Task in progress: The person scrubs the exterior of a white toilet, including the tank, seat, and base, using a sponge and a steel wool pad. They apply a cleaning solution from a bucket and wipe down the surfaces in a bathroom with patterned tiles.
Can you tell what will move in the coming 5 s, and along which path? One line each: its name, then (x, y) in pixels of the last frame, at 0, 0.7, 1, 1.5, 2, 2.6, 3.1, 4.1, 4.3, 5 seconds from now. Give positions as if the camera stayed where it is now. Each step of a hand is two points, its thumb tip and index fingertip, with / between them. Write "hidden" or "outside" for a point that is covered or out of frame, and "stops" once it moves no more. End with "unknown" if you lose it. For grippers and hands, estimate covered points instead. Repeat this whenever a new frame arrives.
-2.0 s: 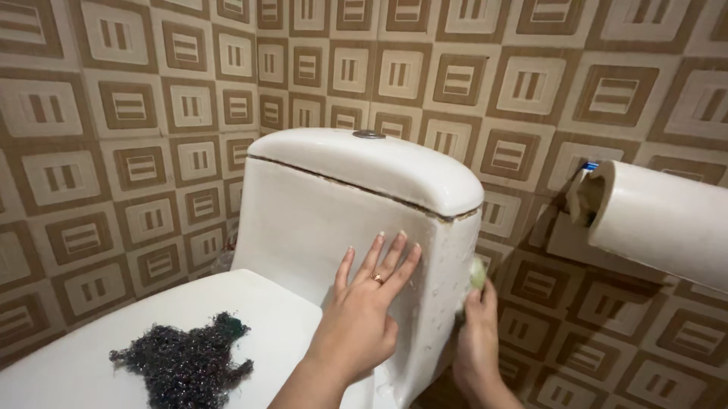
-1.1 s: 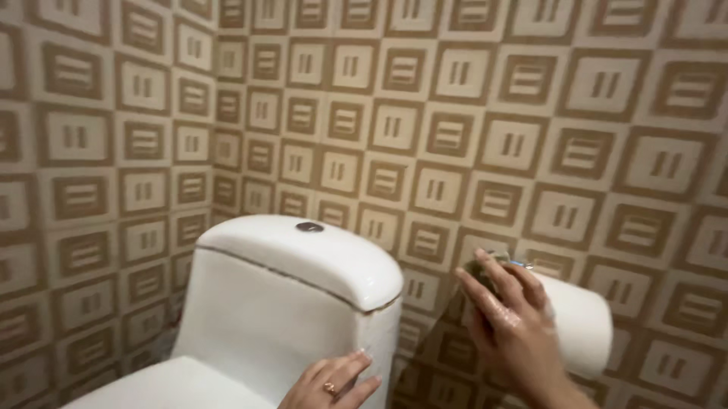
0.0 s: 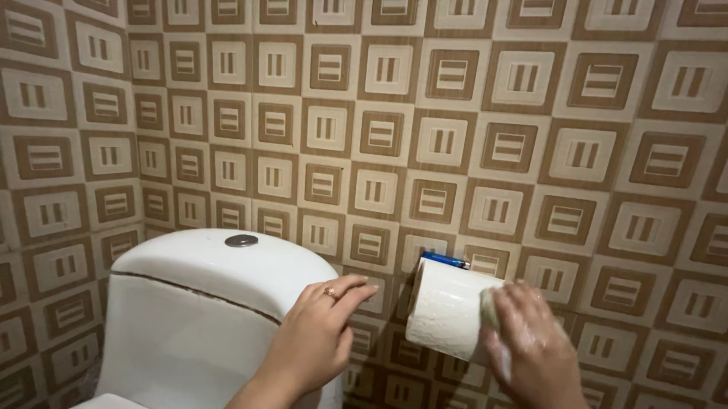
yellow-green sponge: (490, 309) (482, 321) (451, 276) (323, 323) (283, 293) (243, 262) hidden hidden hidden (316, 363)
left hand: (343, 327)/(372, 286) (325, 329)/(356, 288) (314, 344)/(346, 296) (195, 374)/(229, 318) (147, 359)/(182, 307) (140, 335)/(159, 286) (150, 408)/(174, 349) outside/(209, 377) outside/(229, 386) outside/(260, 383)
right hand: (486, 321)/(493, 287) (481, 335)/(485, 298) (443, 280)/(450, 277) (313, 329)/(320, 305) (290, 245)/(295, 246) (225, 259)/(238, 256) (261, 407)/(239, 383) outside (287, 382)/(263, 355) (309, 380)/(328, 346)

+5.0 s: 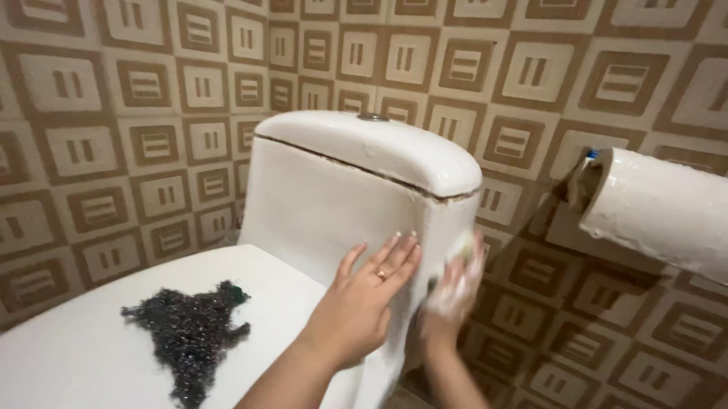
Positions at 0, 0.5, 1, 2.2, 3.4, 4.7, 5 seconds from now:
yellow-green sponge: (464, 247) (466, 300) (488, 175) (423, 278) hidden (296, 156) (270, 246)
left hand: (376, 305)/(416, 247) (374, 307)/(416, 249) (370, 298)/(417, 250) (355, 282)/(396, 231) (297, 242)/(295, 179) (193, 203)/(189, 143) (180, 204)/(178, 143)
right hand: (459, 260)/(477, 233) (469, 305)/(461, 298) (492, 182)/(487, 174) (403, 298)/(438, 261) (366, 304)/(347, 266) (319, 191)/(303, 178) (294, 264)/(307, 266)

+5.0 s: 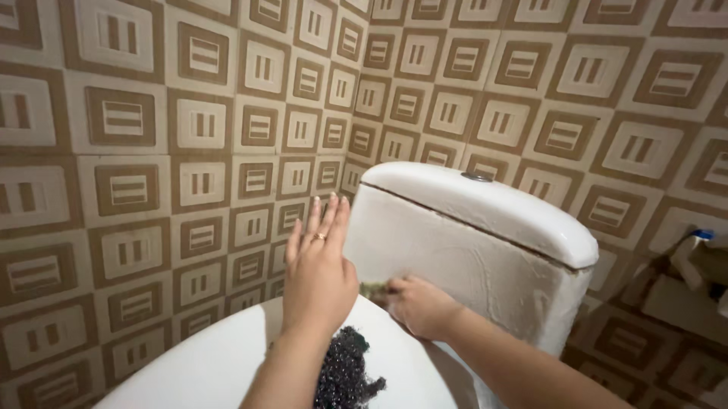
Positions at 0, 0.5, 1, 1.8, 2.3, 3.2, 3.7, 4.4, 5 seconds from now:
yellow-green sponge: (374, 293) (398, 194) (344, 274) (343, 272) (357, 183) (423, 193) (385, 182) (398, 162) (543, 220)
left hand: (334, 256)/(341, 200) (310, 251)/(313, 199) (306, 255)/(313, 197) (305, 255)/(307, 199) (306, 252)/(310, 197) (311, 248)/(313, 190) (319, 250)/(326, 194) (316, 254)/(321, 197) (334, 270)/(345, 211)
right hand: (400, 315)/(409, 317) (422, 226)/(403, 206) (362, 296)/(360, 294) (356, 285)/(350, 288) (377, 213)/(357, 191) (465, 219)/(428, 194) (415, 200)/(382, 175) (413, 186)/(406, 159) (554, 261)/(557, 222)

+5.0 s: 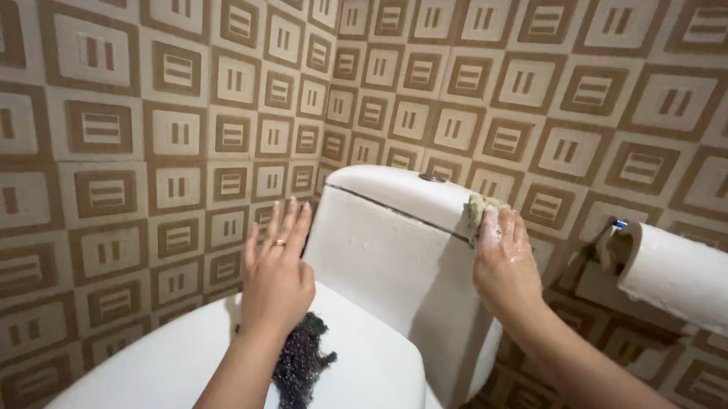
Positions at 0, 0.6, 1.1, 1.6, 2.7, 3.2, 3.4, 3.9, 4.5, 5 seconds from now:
yellow-green sponge: (482, 214) (530, 399) hidden hidden hidden hidden hidden hidden hidden hidden
dark steel wool pad: (300, 358) (300, 358) (308, 379) (332, 348) (531, 280) (510, 290) (525, 284) (520, 289) stops
left hand: (297, 260)/(306, 207) (445, 373)/(480, 343) (335, 335)/(326, 306) (362, 354)/(334, 300) (505, 284)/(531, 224) (489, 281)/(524, 223) (487, 278)/(526, 224) (492, 280)/(526, 226) (489, 275)/(527, 222) (495, 279)/(530, 220)
right hand: (492, 249)/(494, 215) outside/(543, 403) outside (431, 353)/(423, 331) (536, 257)/(547, 252) (535, 255)/(542, 243) (538, 254)/(543, 246) (541, 250)/(544, 241) (537, 250)/(538, 241) (535, 245)/(533, 239)

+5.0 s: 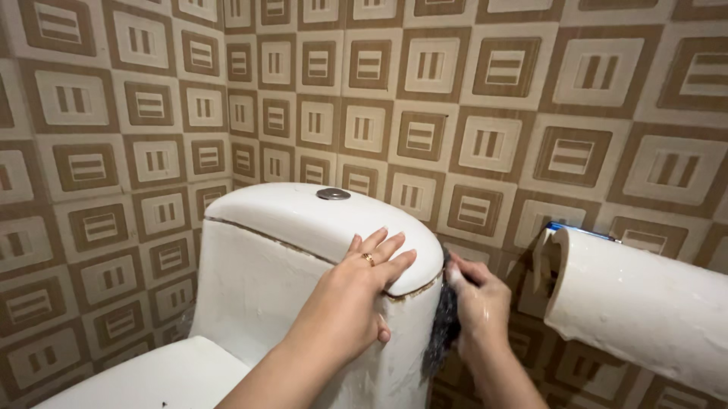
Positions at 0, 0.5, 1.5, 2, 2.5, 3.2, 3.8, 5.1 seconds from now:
dark steel wool pad: (444, 309) (447, 309) (423, 309) (410, 312) (398, 332) (395, 327) (431, 305) (418, 347)
left hand: (378, 333)/(414, 250) (382, 337)/(416, 254) (376, 335)/(407, 255) (375, 329)/(404, 257) (371, 313)/(403, 251) (374, 333)/(405, 258) stops
right hand: (450, 265)/(450, 255) (444, 258)/(438, 254) (422, 296)/(429, 281) (399, 320)/(405, 305) (396, 331)/(399, 318) (403, 335)/(397, 323) (418, 314)/(419, 302) (421, 351)/(423, 348)

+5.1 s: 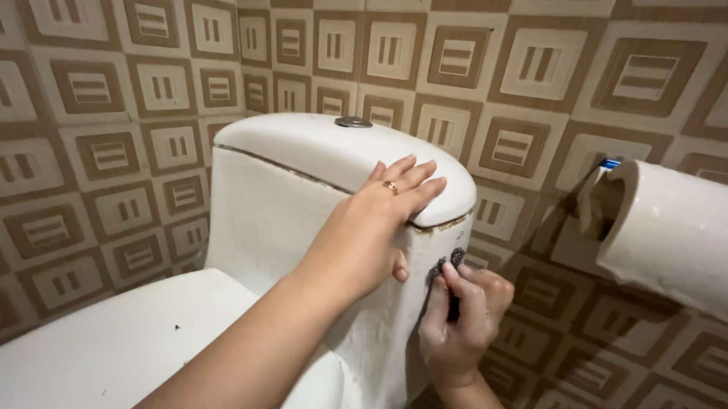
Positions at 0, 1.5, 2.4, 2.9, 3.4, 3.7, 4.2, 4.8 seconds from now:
dark steel wool pad: (447, 279) (429, 334) (432, 363) (446, 355) (453, 258) (406, 339) (424, 240) (438, 199)
left hand: (393, 262)/(440, 180) (395, 278)/(441, 189) (401, 282)/(439, 190) (402, 285)/(436, 190) (393, 290)/(435, 193) (361, 260)/(433, 193) (348, 246)/(427, 157) (419, 196)/(431, 171)
right hand: (449, 284)/(453, 280) (426, 334)/(431, 325) (432, 357)/(439, 351) (454, 308)/(448, 314) (445, 257)/(452, 250) (394, 356)/(396, 346) (409, 258)/(412, 250) (442, 212)/(446, 205)

